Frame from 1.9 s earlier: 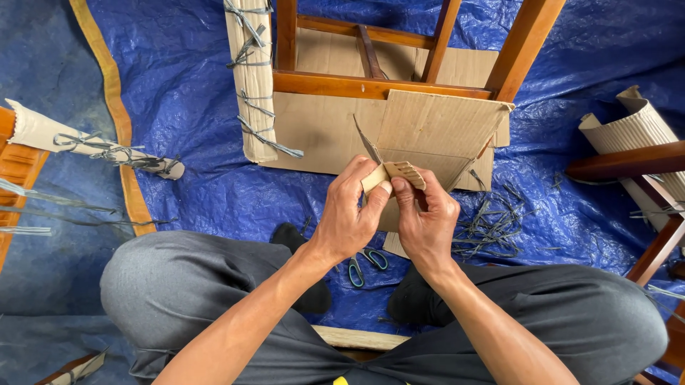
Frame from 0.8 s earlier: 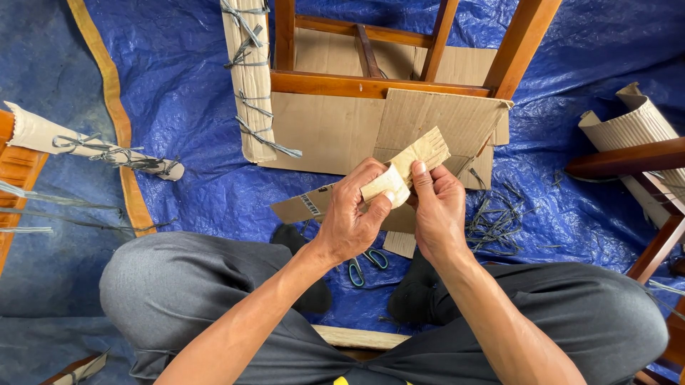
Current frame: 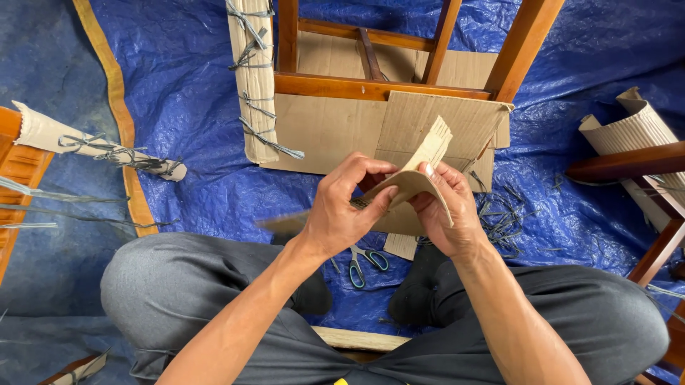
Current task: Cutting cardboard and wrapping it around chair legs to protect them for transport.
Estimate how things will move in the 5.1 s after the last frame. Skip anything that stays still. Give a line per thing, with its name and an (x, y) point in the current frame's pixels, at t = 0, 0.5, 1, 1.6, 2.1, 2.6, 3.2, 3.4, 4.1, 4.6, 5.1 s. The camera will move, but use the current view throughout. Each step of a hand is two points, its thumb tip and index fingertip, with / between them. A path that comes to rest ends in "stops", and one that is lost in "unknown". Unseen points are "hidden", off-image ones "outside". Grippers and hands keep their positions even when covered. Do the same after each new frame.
ridged cardboard strip with torn edge: (412, 166) (394, 158) (376, 156) (377, 158) (382, 167) (367, 172) (356, 172) (355, 174) (342, 161) (340, 153) (339, 160)
smooth peeled cardboard strip: (420, 184) (416, 189) (411, 194) (423, 168) (436, 150) (423, 151) (418, 142) (422, 150) (427, 145) stops
left hand: (392, 186)/(387, 169) (383, 185)/(384, 171) (376, 163)/(368, 175) (384, 174)/(383, 167) (392, 179)/(391, 169) (394, 180)/(393, 175) (380, 179)/(380, 175) (380, 181)/(382, 183) (382, 184)/(381, 182) (375, 183)/(375, 187) (386, 178)/(380, 183)
right hand: (429, 166)/(412, 166) (403, 180)/(407, 168) (399, 185)/(410, 172) (387, 184)/(403, 172) (417, 169)/(407, 167) (399, 175)/(401, 173) (395, 175)/(390, 176) (415, 165)/(402, 168) (389, 175)/(390, 175) (392, 173)/(388, 172) (395, 175)/(391, 179)

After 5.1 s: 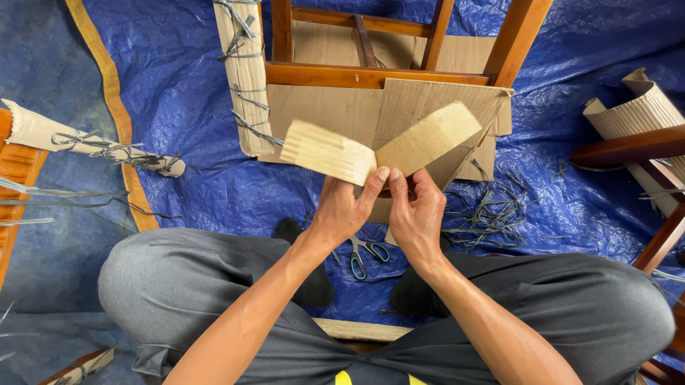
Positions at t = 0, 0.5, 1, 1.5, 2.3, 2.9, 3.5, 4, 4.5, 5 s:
ridged cardboard strip with torn edge: (336, 155) (329, 155) (326, 161) (331, 169) (332, 172) (330, 174) (326, 167) (313, 165) (322, 191) (320, 187)
smooth peeled cardboard strip: (426, 140) (428, 137) (423, 132) (425, 130) (420, 136) (419, 142) (426, 132) (438, 115) (429, 119) (435, 129)
left hand: (385, 172)/(378, 177) (377, 170)/(373, 167) (373, 165)/(373, 165) (382, 171)/(380, 172) (377, 176)/(368, 162) (374, 175)/(374, 174) (377, 173)/(372, 172) (369, 172)/(373, 174) (381, 177)/(378, 169) (377, 172)/(381, 170)
right hand: (394, 169)/(389, 174) (387, 173)/(388, 163) (384, 171)/(387, 164) (395, 169)/(391, 175) (397, 169)/(392, 172) (402, 163)/(395, 158) (390, 168)/(394, 168) (380, 173)/(391, 163) (397, 167)/(395, 173) (384, 173)/(389, 172)

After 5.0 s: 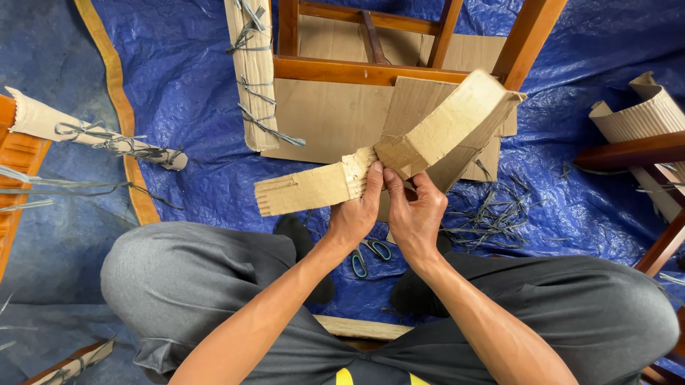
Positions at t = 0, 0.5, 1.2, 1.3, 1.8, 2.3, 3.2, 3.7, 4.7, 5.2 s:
ridged cardboard strip with torn edge: (323, 185) (321, 185) (330, 185) (333, 184) (327, 184) (319, 171) (322, 176) (315, 184) (303, 187) (310, 181)
smooth peeled cardboard strip: (441, 127) (443, 131) (483, 122) (453, 126) (449, 129) (455, 126) (457, 128) (465, 124) (449, 141) (451, 144)
left hand: (381, 170)/(385, 169) (377, 169)/(379, 164) (384, 172)/(376, 157) (401, 179)/(391, 168) (378, 171)/(375, 162) (373, 169)/(377, 167) (379, 172)/(377, 165) (379, 174)/(375, 162) (386, 177)/(380, 171) (389, 174)/(376, 162)
right hand: (388, 171)/(393, 170) (395, 166)/(396, 164) (392, 163)/(391, 166) (390, 165)/(393, 170) (404, 159)/(403, 157) (415, 153)/(407, 154) (398, 161)/(396, 162) (413, 153)/(403, 157) (387, 169)/(387, 183) (401, 165)/(392, 172)

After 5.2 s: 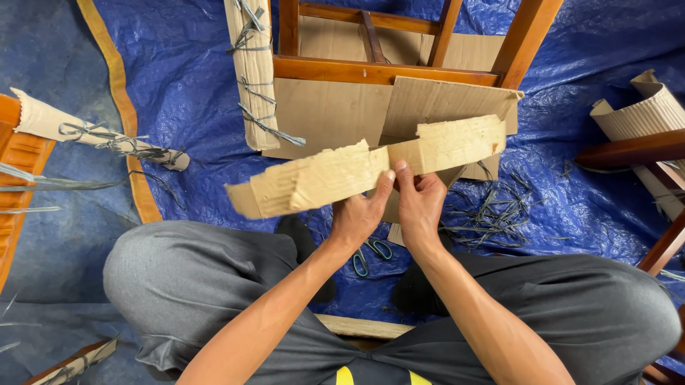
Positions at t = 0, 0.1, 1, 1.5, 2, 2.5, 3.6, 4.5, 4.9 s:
ridged cardboard strip with torn edge: (309, 182) (316, 172) (291, 207) (288, 198) (286, 193) (336, 188) stops
smooth peeled cardboard strip: (451, 143) (447, 147) (445, 149) (452, 148) (447, 152) (443, 157) (227, 215) outside outside
left hand: (388, 174)/(375, 162) (388, 171)/(379, 168) (388, 173)/(380, 171) (373, 174)/(375, 171) (367, 173)/(367, 167) (376, 235)/(361, 230) (176, 278)/(125, 229) outside unknown
right hand: (400, 165)/(392, 173) (393, 168)/(387, 177) (391, 170)/(392, 172) (389, 167)/(391, 167) (423, 157)/(421, 151) (401, 185)/(397, 169) (304, 276)/(298, 260) (331, 246)/(326, 235) (378, 239)/(379, 241)

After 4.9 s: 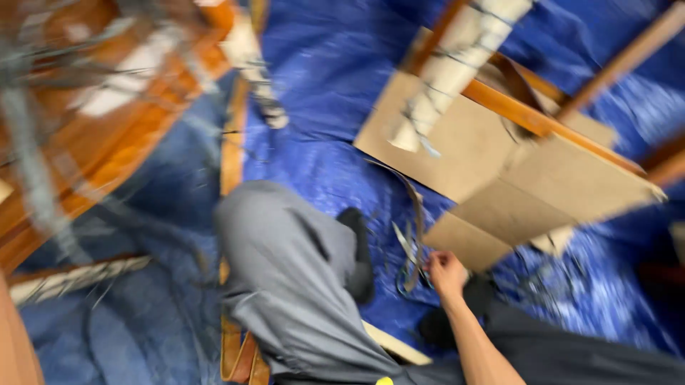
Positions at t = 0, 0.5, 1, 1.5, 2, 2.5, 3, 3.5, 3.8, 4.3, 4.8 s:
ridged cardboard strip with torn edge: (413, 196) (426, 185) (426, 208) (442, 200) (528, 122) (540, 162) (553, 172) (532, 186) (526, 175) (516, 136) (512, 128)
creased cardboard sheet: (530, 198) (530, 198) (530, 198) (522, 197) (564, 241) (546, 247) stops
right hand: (434, 254)/(432, 257) (431, 259)/(444, 246) (423, 261)/(432, 247) (531, 212)/(568, 228) (613, 246)/(619, 234) (579, 196)/(567, 180) (579, 182)/(568, 175) (580, 190)/(580, 192) (579, 193)/(569, 186) (599, 198)/(597, 198) (546, 194)/(625, 161)

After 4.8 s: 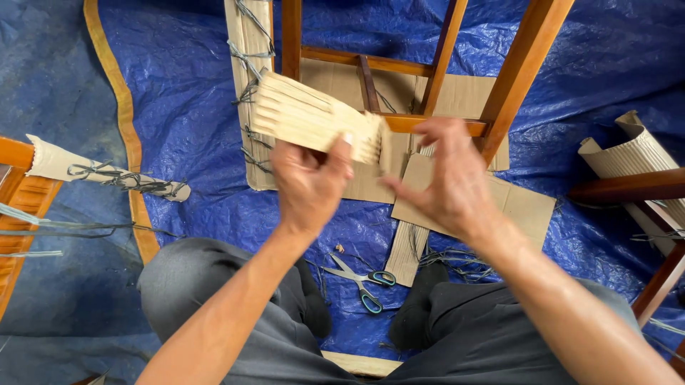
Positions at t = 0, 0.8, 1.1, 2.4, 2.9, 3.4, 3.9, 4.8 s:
ridged cardboard strip with torn edge: (342, 128) (394, 119) (378, 113) (381, 114) (399, 116) (400, 116) (407, 116) (400, 116)
left hand: (347, 134)/(339, 127) (324, 136)/(316, 121) (317, 119)/(315, 102) (328, 124)/(323, 91) (309, 124)/(310, 105) (332, 165)/(323, 119) stops
right hand: (395, 174)/(425, 124) (466, 111)/(460, 114) (468, 115)/(457, 120) (486, 125)/(473, 137) (501, 133)/(498, 139) (504, 133)/(501, 140) (513, 135)/(511, 138) (505, 133)/(516, 138)

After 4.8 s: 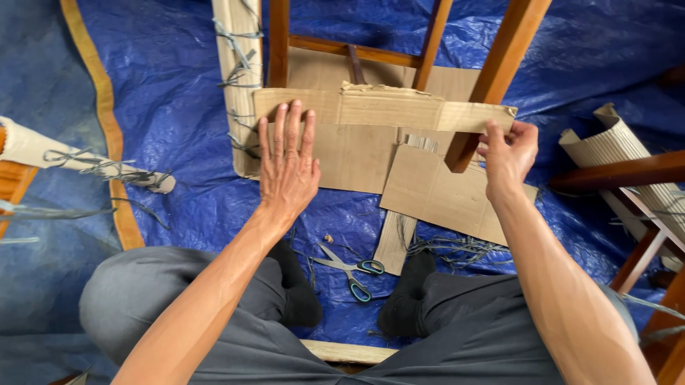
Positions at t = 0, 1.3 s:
ridged cardboard strip with torn edge: (385, 108) (359, 112)
left hand: (316, 160)/(311, 112) (462, 117)/(458, 97)
right hand: (491, 124)/(503, 128) (475, 113)/(497, 115)

